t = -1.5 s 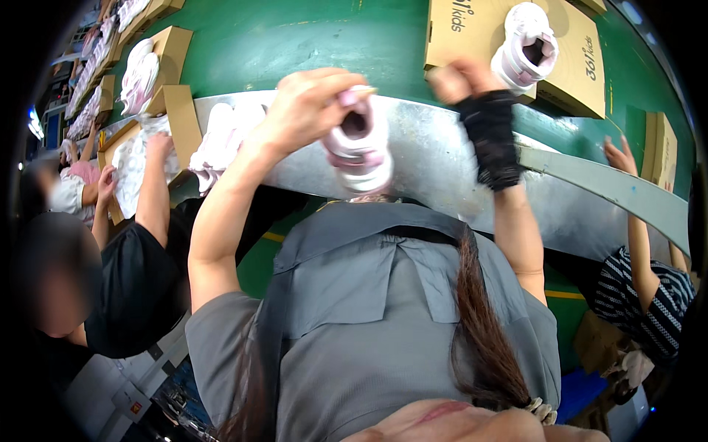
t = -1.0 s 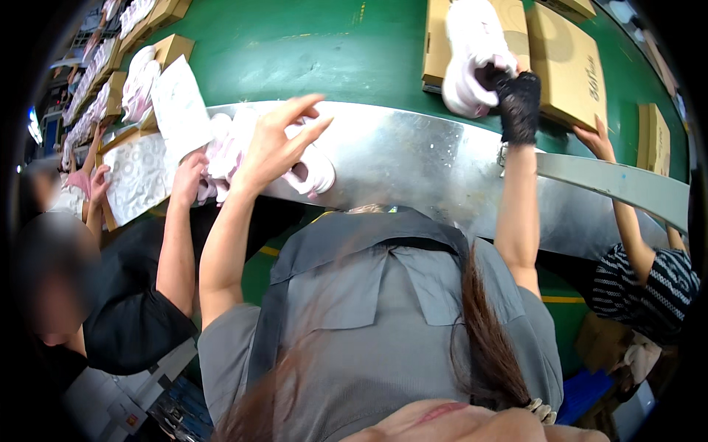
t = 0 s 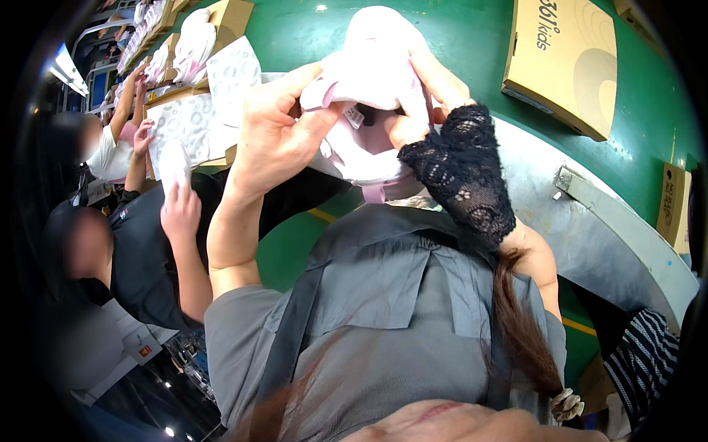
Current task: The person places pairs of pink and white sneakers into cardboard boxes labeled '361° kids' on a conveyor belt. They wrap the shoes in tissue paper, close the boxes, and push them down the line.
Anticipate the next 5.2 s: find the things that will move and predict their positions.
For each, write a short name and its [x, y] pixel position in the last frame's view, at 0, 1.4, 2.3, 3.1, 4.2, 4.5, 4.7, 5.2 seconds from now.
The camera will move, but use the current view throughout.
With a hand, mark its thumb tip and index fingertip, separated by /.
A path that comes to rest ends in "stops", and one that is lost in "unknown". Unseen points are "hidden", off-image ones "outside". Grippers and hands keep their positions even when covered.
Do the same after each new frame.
pink and white sneaker: [346, 144] [346, 144] [346, 144] [346, 144] [346, 144] [383, 134] [391, 130] [463, 11]
pink and white sneaker: [371, 97] [394, 134] [394, 134] [391, 118] hidden hidden hidden hidden
361° kids cardboard shoebox: [561, 64] [512, 32] [473, 13] [473, 13] [473, 13] [473, 13] [473, 13] outside
patterned tissue paper: hidden [464, 14] [530, 9] [466, 10] outside outside stops
left hand: [340, 97]/[355, 75] [397, 67]/[373, 27] [463, 27]/[465, 25] outside [439, 55]/[441, 21] [341, 126]/[370, 99] [354, 135]/[380, 94] [460, 13]/[463, 29]
right hand: [403, 119]/[422, 54] [592, 113]/[581, 101] [611, 92]/[612, 93] [337, 161]/[341, 155] [491, 109]/[498, 98] [411, 161]/[425, 155] [418, 135]/[419, 132] [514, 84]/[522, 82]

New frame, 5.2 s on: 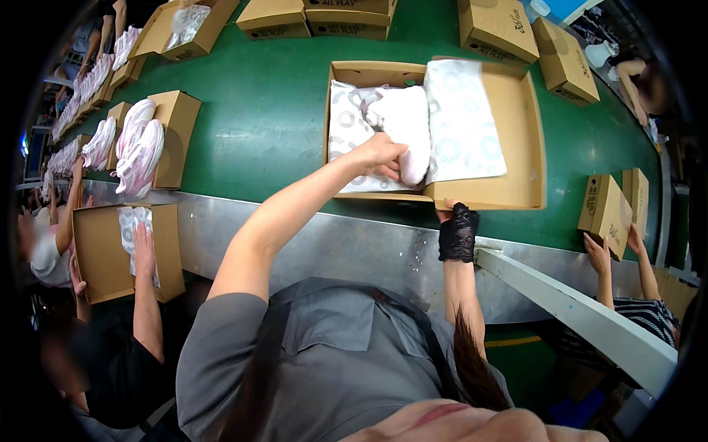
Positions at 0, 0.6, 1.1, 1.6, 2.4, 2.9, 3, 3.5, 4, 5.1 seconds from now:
361° kids cardboard shoebox: [431, 135] [392, 133] [520, 139] [601, 264] [601, 264] hidden hidden hidden hidden hidden
361° kids cardboard shoebox: [127, 252] [127, 252] [127, 252] [127, 252] [127, 252] [127, 252] [127, 252] [127, 252] [196, 131] [433, 160]
361° kids cardboard shoebox: [168, 138] [168, 138] [168, 138] [168, 138] [168, 138] [168, 138] [168, 138] [174, 144] [167, 136] [236, 111]
pair of pink and white sneakers: [138, 148] [138, 148] [138, 148] [138, 148] [138, 148] [138, 148] [138, 148] [138, 148] [145, 146] [203, 110]
left hand: [407, 139]/[405, 149] [342, 142]/[344, 146] [470, 101]/[475, 112] [508, 322]/[505, 313] outside unknown
right hand: [453, 199]/[457, 192] [425, 200]/[413, 178] [428, 268]/[443, 251] [403, 294]/[411, 278] [354, 309]/[356, 292] [324, 300]/[321, 280] [322, 295]/[319, 275] [311, 269]/[313, 245] [295, 168]/[296, 173] [460, 230]/[454, 214]

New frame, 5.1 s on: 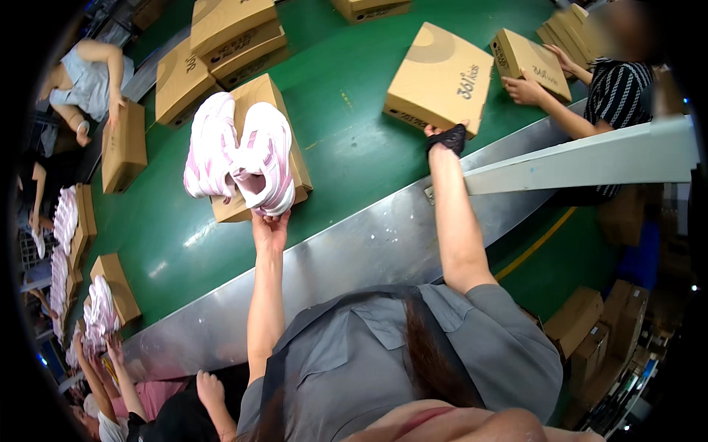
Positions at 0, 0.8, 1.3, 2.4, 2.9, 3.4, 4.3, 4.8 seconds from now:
361° kids cardboard shoebox: [439, 80] [428, 98] [428, 98] [428, 98] [428, 98] hidden hidden hidden
361° kids cardboard shoebox: [258, 149] [278, 107] [287, 99] [287, 99] [287, 99] [287, 99] hidden hidden
pair of pink and white sneakers: [240, 152] [265, 99] [270, 95] [270, 95] [270, 95] [270, 95] hidden hidden
left hand: [252, 203]/[265, 197] [298, 138]/[304, 143] [195, 250]/[184, 242] [188, 298]/[177, 296] [190, 295]/[182, 292] [241, 339]/[226, 333] [308, 405]/[318, 400] [346, 421]/[330, 417]
right hand: [470, 121]/[456, 118] [319, 265]/[327, 250] [221, 213]/[228, 188] [246, 189]/[256, 165] [245, 276]/[243, 266] [238, 273]/[235, 263] [237, 307]/[230, 297] [270, 291]/[266, 277]

